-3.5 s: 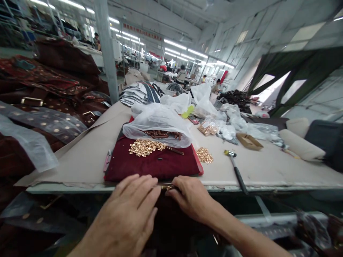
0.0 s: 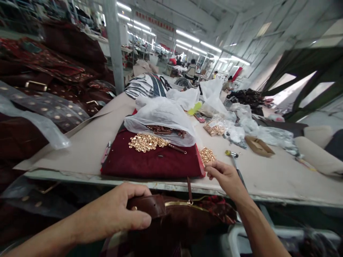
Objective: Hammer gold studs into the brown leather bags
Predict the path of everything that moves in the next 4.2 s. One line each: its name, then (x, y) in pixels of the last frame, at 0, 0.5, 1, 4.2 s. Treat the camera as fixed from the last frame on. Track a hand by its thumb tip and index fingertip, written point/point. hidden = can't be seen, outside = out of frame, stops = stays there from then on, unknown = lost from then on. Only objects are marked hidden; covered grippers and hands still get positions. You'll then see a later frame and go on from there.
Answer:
brown leather bag: (177, 228) outside outside hidden
left hand: (149, 222)/(151, 216) outside outside unknown
right hand: (204, 169)/(202, 171) outside outside (156, 153)/(154, 155)

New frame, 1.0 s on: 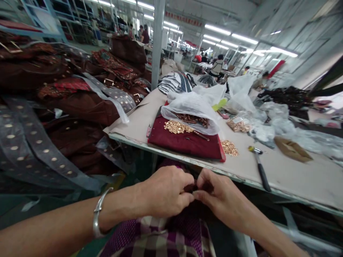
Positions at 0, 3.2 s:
right hand: (199, 192)/(202, 191) (185, 134)/(184, 135)

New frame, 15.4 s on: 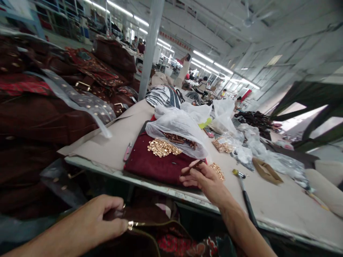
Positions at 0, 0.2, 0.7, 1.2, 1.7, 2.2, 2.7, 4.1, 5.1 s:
yellow-tipped hammer with black handle: (245, 196) (245, 196) (245, 196) (245, 196) (245, 196) (245, 196) (245, 196) (245, 196) (227, 199)
brown leather bag: (150, 236) outside outside outside outside outside outside (180, 199) (170, 220)
brown leather zipper pull: (193, 166) (182, 192) (146, 253) outside (217, 209) (179, 230) (162, 239) (192, 189) (192, 189)
left hand: (124, 224)/(114, 228) (124, 237)/(112, 238) (120, 246)/(108, 249) (117, 250)/(110, 252) (117, 223)/(103, 224) (145, 221)/(128, 224) (137, 229)/(127, 226) (172, 188)/(182, 179) (168, 190)/(183, 183)
right hand: (189, 169)/(188, 170) (178, 199)/(178, 197) (142, 256)/outside outside (202, 211)/(201, 215) (173, 233)/(169, 239) (162, 240)/(149, 254) (226, 189)/(221, 182) unknown

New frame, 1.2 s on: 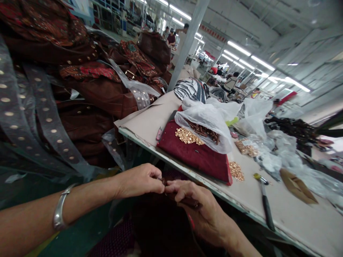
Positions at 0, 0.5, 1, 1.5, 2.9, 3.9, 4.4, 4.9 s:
yellow-tipped hammer with black handle: (265, 201) (265, 201) (265, 201) (265, 201) (265, 201) (245, 195) (232, 192) (270, 190)
brown leather bag: (158, 227) (174, 211) (182, 215) (171, 216) (201, 179) (191, 193) (189, 190) (192, 174)
brown leather zipper pull: (185, 199) (244, 186) (212, 189) (197, 192) (213, 174) stops
left hand: (162, 191)/(155, 192) (162, 174)/(151, 174) (183, 178)/(169, 178) (176, 183)/(167, 180) (195, 169)/(204, 164) (190, 171)/(204, 168) (190, 173)/(203, 169) (186, 167)/(198, 167)
right hand: (181, 201)/(176, 206) (229, 185)/(229, 187) (207, 189)/(204, 192) (195, 194)/(189, 196) (247, 184)/(242, 178) unknown

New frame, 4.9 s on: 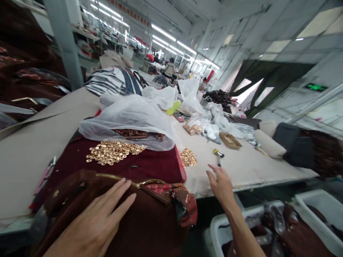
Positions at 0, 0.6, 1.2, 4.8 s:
brown leather bag: (126, 218) (122, 234) outside (167, 252)
brown leather zipper pull: (154, 194) (154, 194) (143, 220) hidden
left hand: (114, 213)/(137, 196) (112, 207)/(134, 192) (47, 236)/(52, 228) outside
right hand: (211, 172)/(210, 166) (189, 165)/(189, 164) (189, 165)/(190, 167) (128, 165)/(128, 167)

